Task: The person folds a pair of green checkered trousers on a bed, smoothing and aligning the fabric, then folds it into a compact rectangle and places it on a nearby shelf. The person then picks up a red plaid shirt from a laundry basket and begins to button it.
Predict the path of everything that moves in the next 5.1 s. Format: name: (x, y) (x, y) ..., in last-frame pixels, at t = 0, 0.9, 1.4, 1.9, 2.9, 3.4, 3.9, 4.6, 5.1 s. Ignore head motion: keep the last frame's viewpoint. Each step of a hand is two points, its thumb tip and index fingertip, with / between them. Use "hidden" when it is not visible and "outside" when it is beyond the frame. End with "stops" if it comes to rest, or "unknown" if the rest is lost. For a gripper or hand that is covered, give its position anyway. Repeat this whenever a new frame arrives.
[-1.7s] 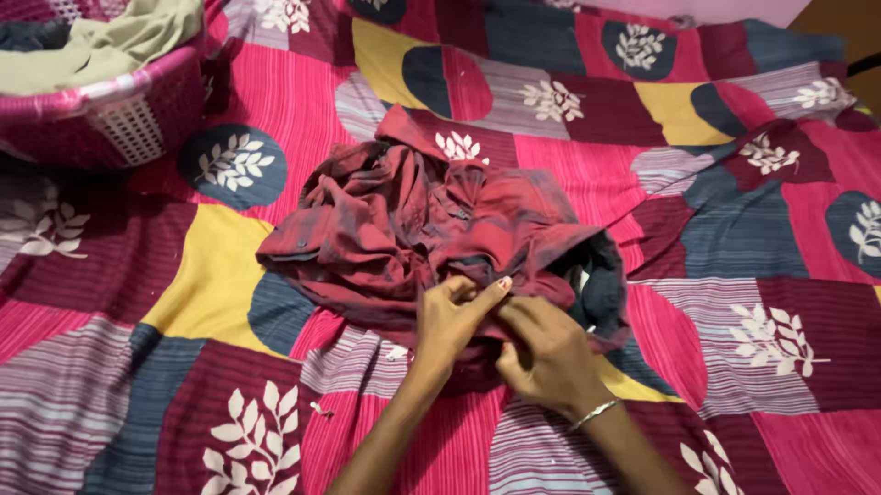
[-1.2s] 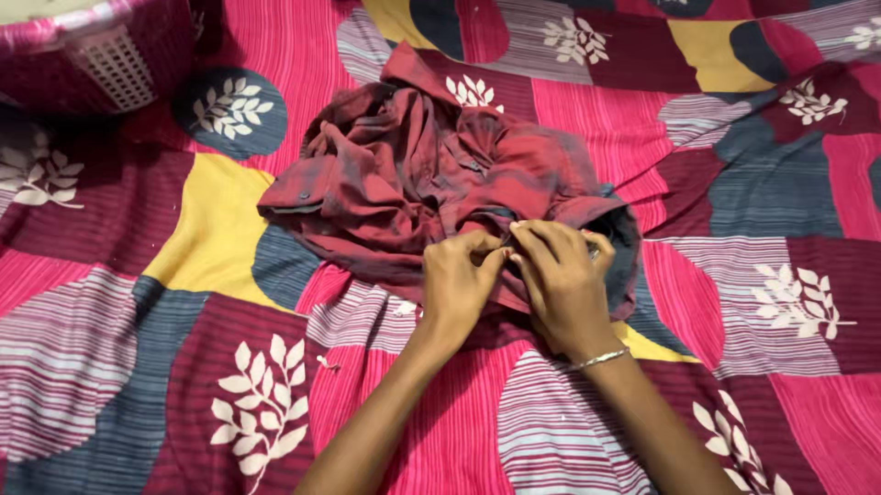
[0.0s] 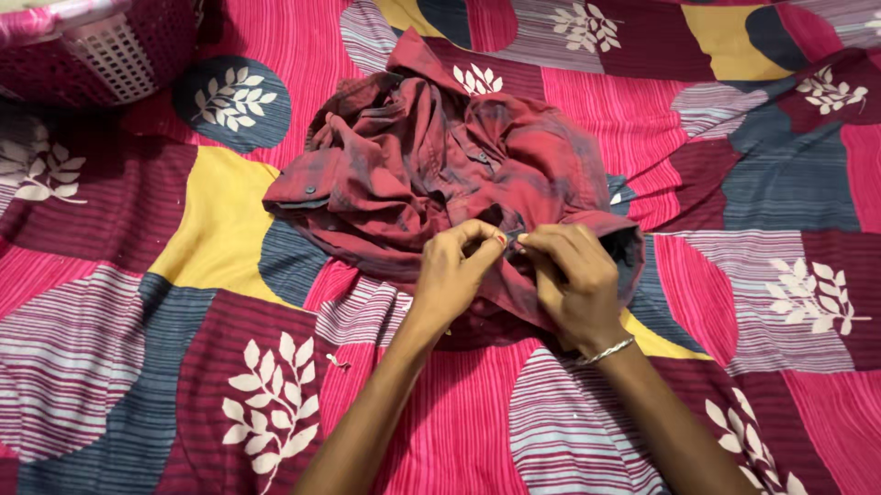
red plaid shirt: (454, 182) (458, 183) (458, 179) (462, 186) (461, 184) (454, 192) (464, 199) (476, 202) (486, 180)
left hand: (498, 241)/(500, 244) (487, 243)/(493, 238) (510, 236)/(500, 235) (511, 238)/(517, 240) (505, 247)/(508, 230) (482, 257)/(484, 256) (544, 293)/(534, 300) (484, 224)/(455, 180) (514, 43)/outside
right hand: (531, 253)/(529, 238) (562, 259)/(567, 228) (530, 266)/(531, 242) (540, 249)/(543, 240) (537, 253)/(531, 247) (600, 222)/(595, 223) (650, 217)/(645, 199) (531, 242)/(553, 209) (575, 235)/(588, 217)

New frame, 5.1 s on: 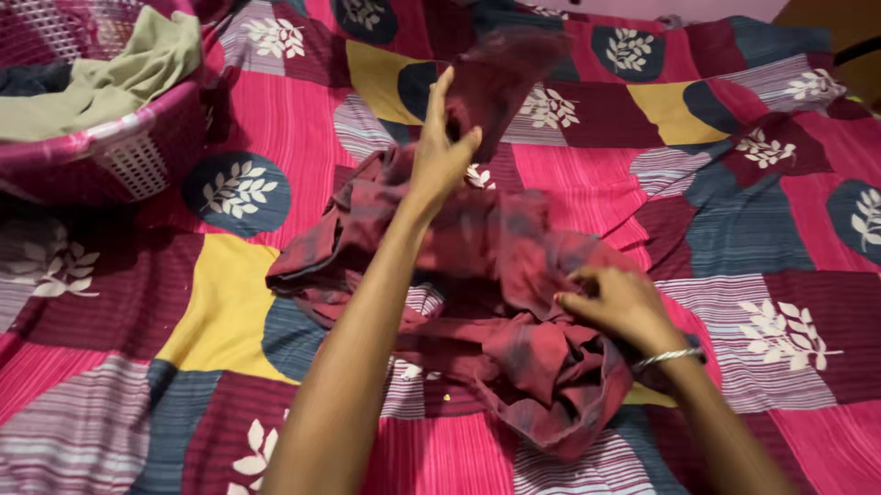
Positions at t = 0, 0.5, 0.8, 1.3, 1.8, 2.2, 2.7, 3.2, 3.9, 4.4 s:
red plaid shirt: (468, 254) (464, 287) (465, 293) (490, 282) (503, 282) (522, 261) (523, 248) (475, 263) (463, 252) (463, 249)
left hand: (480, 136)/(456, 80) (374, 311)/(373, 314) (432, 253)/(397, 265) (316, 229)/(312, 241) (376, 212)/(370, 198) (446, 238)/(424, 239) (415, 244)/(408, 242) (406, 208)/(386, 196) (473, 269)/(470, 267) (472, 258)/(470, 261)
right hand: (558, 299)/(569, 279) (592, 288)/(591, 290) (527, 231)/(542, 217) (642, 185)/(656, 173) (440, 257)/(443, 251) (649, 186)/(687, 165) (537, 299)/(535, 287) (505, 292)/(501, 283) (507, 266)/(500, 255) (493, 278)/(490, 267)

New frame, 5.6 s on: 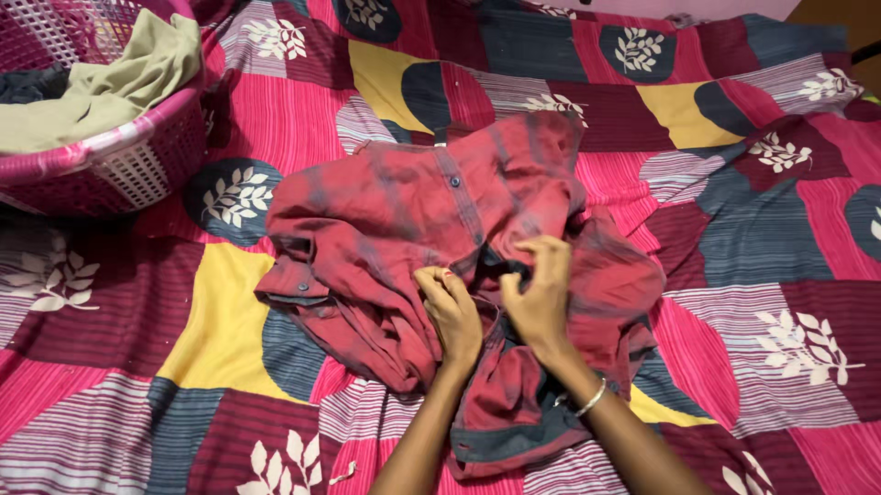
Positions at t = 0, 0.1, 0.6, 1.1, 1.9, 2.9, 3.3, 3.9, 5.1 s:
red plaid shirt: (471, 261) (471, 260) (465, 264) (463, 268) (467, 274) (463, 282) stops
left hand: (447, 271)/(443, 276) (459, 268)/(445, 273) (462, 267)/(456, 268) (445, 262)/(441, 263) (472, 268)/(458, 284) (455, 263)/(445, 266) (450, 264)/(444, 267) (450, 264)/(452, 275) (464, 273)/(448, 262)
right hand: (513, 272)/(520, 252) (490, 272)/(494, 251) (473, 276)/(475, 265) (470, 273)/(473, 266) (480, 268)/(481, 255) (466, 283)/(471, 267) stops

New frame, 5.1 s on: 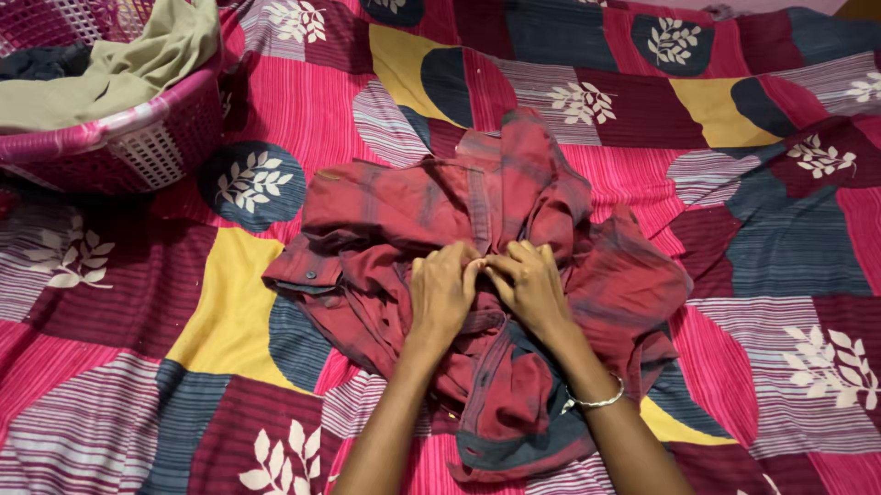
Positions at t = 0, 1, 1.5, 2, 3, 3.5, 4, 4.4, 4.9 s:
red plaid shirt: (482, 278) (482, 282) (481, 281) (489, 274) (486, 285) (494, 283) (503, 270) stops
left hand: (483, 262)/(466, 250) (347, 225)/(356, 225) (390, 212)/(377, 201) (511, 304)/(511, 281) (497, 347)/(491, 335) (433, 293)/(445, 299) (393, 268)/(394, 266) (410, 274)/(412, 267) (444, 287)/(443, 278)
right hand: (486, 272)/(487, 260) (600, 215)/(606, 220) (635, 208)/(656, 185) (515, 271)/(512, 263) (512, 359)/(520, 347) (587, 307)/(604, 307) (634, 291)/(648, 284) (504, 403)/(509, 362) (650, 284)/(633, 314)

